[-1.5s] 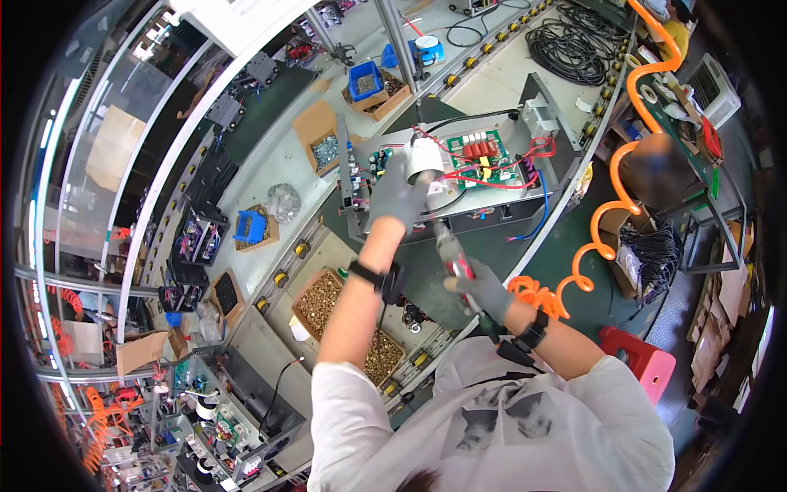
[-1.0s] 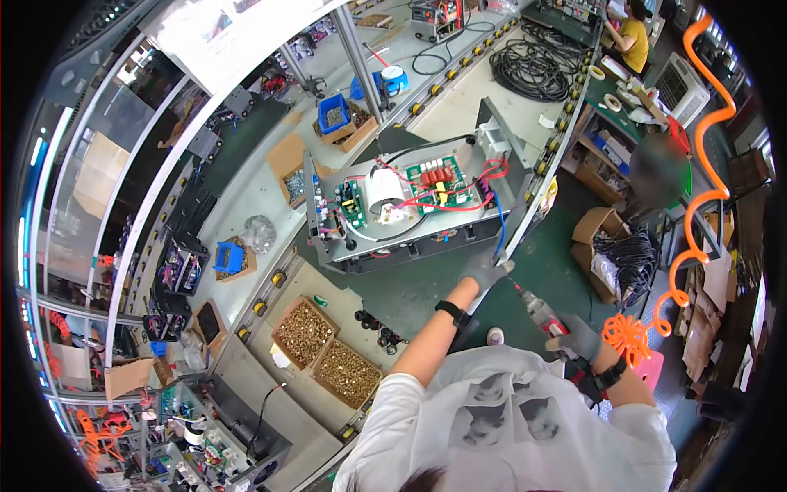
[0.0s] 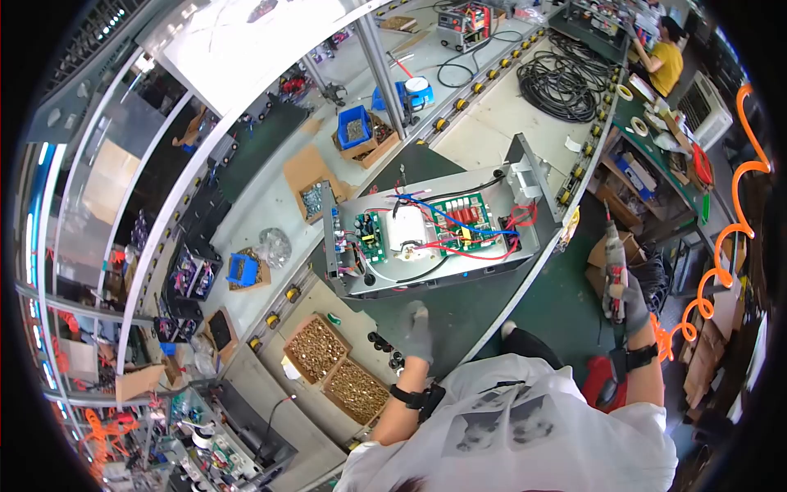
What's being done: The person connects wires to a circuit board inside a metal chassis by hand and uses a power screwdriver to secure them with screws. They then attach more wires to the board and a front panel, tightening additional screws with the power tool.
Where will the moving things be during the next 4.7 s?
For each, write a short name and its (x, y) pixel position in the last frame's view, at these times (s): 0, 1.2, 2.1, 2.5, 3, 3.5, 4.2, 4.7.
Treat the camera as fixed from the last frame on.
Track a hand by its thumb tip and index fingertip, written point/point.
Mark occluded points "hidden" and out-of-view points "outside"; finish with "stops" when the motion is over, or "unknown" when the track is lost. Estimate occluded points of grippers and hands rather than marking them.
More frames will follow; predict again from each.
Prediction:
red and grey power screwdriver: (615, 271) (544, 211) (504, 158) (491, 147) (486, 143) (488, 133) (479, 125) (496, 140)
metal chassis with circuit boards: (437, 234) (425, 248) (422, 237) stops
blue wire: (455, 221) (455, 221) (396, 238) (402, 220) (429, 184) (420, 197) stops
twisted red and black wire: (461, 252) hidden (335, 199) (386, 179) (370, 221) stops
left hand: (421, 308)/(415, 300) (383, 285)/(377, 287) (355, 199)/(356, 215) (383, 185)/(379, 198) (437, 186)/(424, 181) (430, 204)/(427, 213) (411, 208)/(405, 216) (458, 168)/(452, 173)
right hand: (613, 290)/(604, 273) (562, 224)/(531, 213) (516, 161)/(492, 168) (510, 152)/(482, 157) (502, 147)/(473, 151) (504, 138)/(476, 143) (501, 129)/(475, 136) (521, 135)/(494, 139)

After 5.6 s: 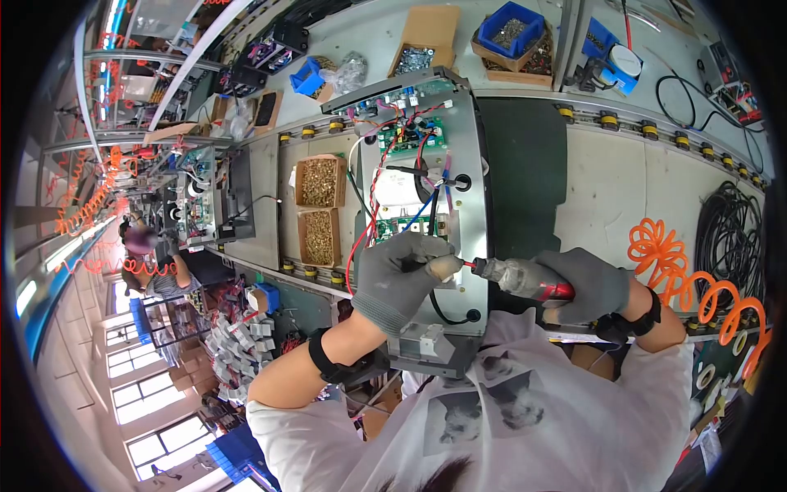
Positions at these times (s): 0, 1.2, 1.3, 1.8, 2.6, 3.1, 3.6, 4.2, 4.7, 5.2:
red and grey power screwdriver: (531, 280) (545, 175) (536, 167) (514, 163) (511, 175) (506, 177) (503, 174) (614, 273) (523, 387) (482, 427)
metal chassis with circuit boards: (424, 216) (424, 216) (424, 216) (424, 216) (424, 216) (424, 216) (424, 216) (438, 218) (457, 209) (461, 218)
blue wire: (417, 216) (428, 222) (426, 218) (423, 219) (418, 223) (410, 298) stops
left hand: (452, 262)/(448, 251) (420, 232)/(412, 229) (422, 228)/(414, 226) (421, 234)/(411, 232) (423, 237)/(417, 235) (397, 212)/(362, 183) (402, 221)/(366, 182) (370, 332)/(375, 302) (408, 325)/(410, 313) (420, 334)/(425, 323)
right hand: (552, 316)/(535, 275) (565, 202)/(552, 173) (556, 190)/(540, 163) (536, 175)/(510, 154) (533, 193)/(510, 166) (525, 203)/(512, 174) (519, 197)/(508, 171) (601, 303)/(606, 273) (504, 396)/(520, 379) (460, 429)/(483, 417)

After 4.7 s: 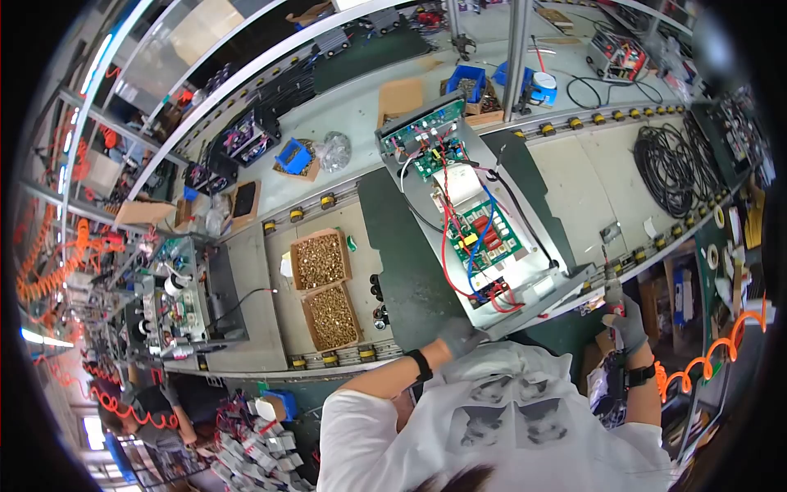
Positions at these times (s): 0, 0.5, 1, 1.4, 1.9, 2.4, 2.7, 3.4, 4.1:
red and grey power screwdriver: (615, 301) (612, 356) (593, 360) (598, 366) (532, 362) (459, 343) (467, 377) (524, 353) (548, 341)
twisted red and black wire: (445, 191) (445, 191) (470, 238) (485, 279) (500, 302) (504, 308) stops
left hand: (484, 336)/(477, 330) (508, 325)/(503, 320) (455, 212)/(462, 207) (453, 264)/(442, 261) (453, 355)/(455, 321) (425, 378)/(439, 341) (434, 381)/(459, 354) (336, 315)/(338, 314) (337, 288)/(339, 293)
right hand: (607, 320)/(608, 301) (598, 375)/(605, 353) (577, 382)/(587, 357) (578, 389)/(590, 359) (542, 379)/(539, 350) (497, 364)/(535, 350) (421, 407)/(426, 391) (482, 370)/(491, 357) (521, 348)/(525, 334)

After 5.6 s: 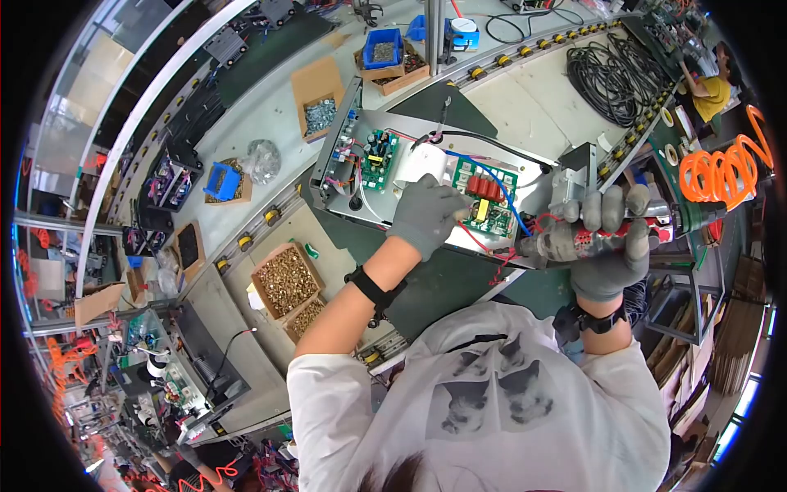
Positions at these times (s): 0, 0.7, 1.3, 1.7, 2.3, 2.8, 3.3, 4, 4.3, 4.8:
red and grey power screwdriver: (590, 240) (544, 123) (514, 112) (503, 116) (488, 136) (468, 143) (474, 149) (574, 166) (596, 211) (630, 227)
left hand: (464, 209)/(467, 196) (446, 189)/(460, 176) (440, 190)/(450, 174) (442, 190)/(448, 177) (445, 184)/(447, 182) (443, 178)/(444, 166) (440, 186)/(445, 179) (458, 241)/(455, 214) (493, 222)/(485, 207) (519, 237)/(510, 226)
right hand: (644, 228)/(635, 205) (539, 111)/(543, 84) (494, 116)/(495, 95) (490, 99)/(491, 91) (464, 151)/(465, 120) (445, 156)/(445, 132) (451, 154)/(460, 135) (575, 160)/(597, 125) (638, 204)/(652, 175) (665, 223)/(670, 198)

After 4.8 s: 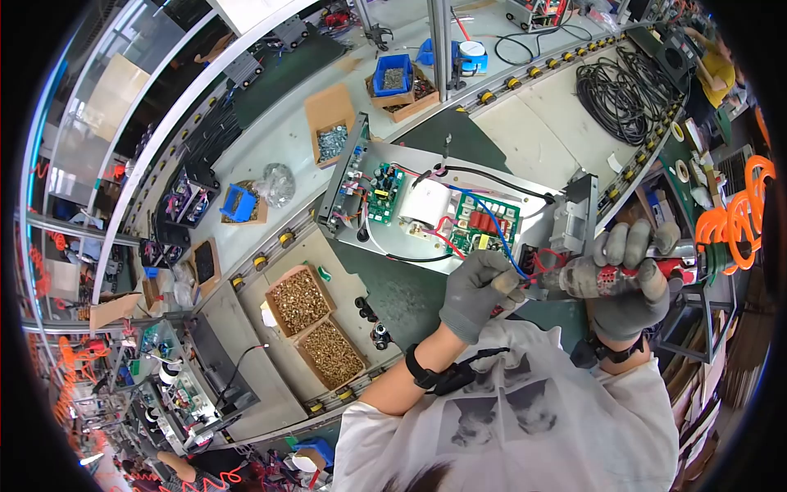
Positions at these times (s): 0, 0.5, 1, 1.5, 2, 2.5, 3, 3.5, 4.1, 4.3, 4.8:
red and grey power screwdriver: (615, 276) (640, 285) (660, 248) (655, 207) (587, 144) (521, 132) (522, 140) (531, 139) (511, 152) (498, 148) (497, 165)
blue wire: (499, 229) (499, 229) (493, 242) (500, 238) (465, 266) (483, 254) stops
left hand: (513, 275)/(505, 264) (532, 276)/(534, 270) (469, 197)/(474, 186) (486, 189)/(478, 192) (438, 212)/(460, 206) (449, 206)/(463, 197) (443, 211)/(461, 202) (444, 209)/(454, 205) stops
right hand: (650, 272)/(660, 244) (684, 281)/(690, 252) (696, 243)/(698, 219) (690, 196)/(693, 174) (590, 118)/(584, 101) (517, 113)/(512, 104) (523, 122)/(521, 104) (537, 122)/(533, 100) (505, 158)/(500, 124) (486, 163)/(482, 132) (482, 195)/(476, 157)

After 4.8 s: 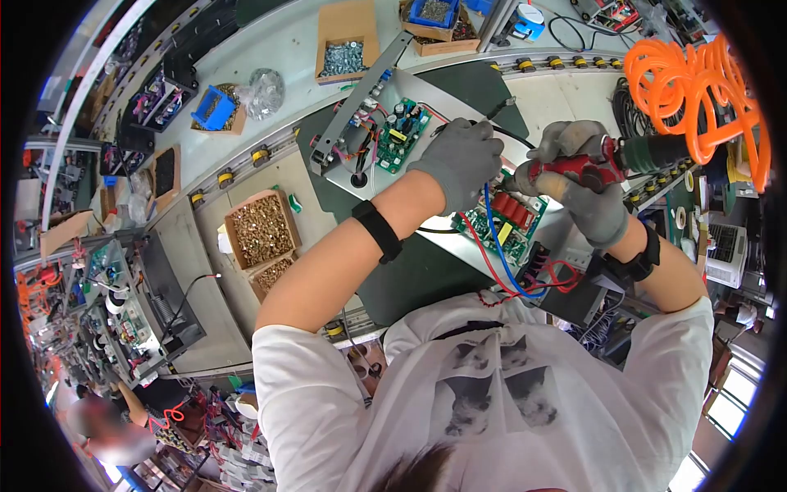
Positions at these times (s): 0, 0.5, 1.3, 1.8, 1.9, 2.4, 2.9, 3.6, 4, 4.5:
red and grey power screwdriver: (578, 170) (564, 179) (552, 175) (710, 306) (700, 327) (638, 358) (618, 347) (601, 304) (600, 264) (609, 202)
blue wire: (498, 247) (513, 248) (521, 243) (536, 258) stops
twisted red and black wire: (494, 301) (494, 301) (494, 301) (494, 301) (498, 298) (517, 283) (491, 263) (440, 280) (430, 257) (435, 191)
left hand: (479, 177)/(480, 173) (474, 190)/(481, 169) (481, 192)/(484, 168) (553, 252)/(560, 233) (554, 281)/(578, 254) (517, 312)/(514, 302) (490, 264)/(480, 259) (427, 315)/(426, 298) (386, 253)/(370, 242) (411, 249)/(387, 230)
right hand: (545, 195)/(557, 149) (531, 198)/(551, 163) (527, 190)/(532, 148) (729, 318)/(748, 293) (714, 339)/(730, 312) (648, 355)/(662, 340) (621, 343)/(631, 329) (592, 299)/(604, 287) (603, 258)/(606, 236) (598, 208)/(594, 194)

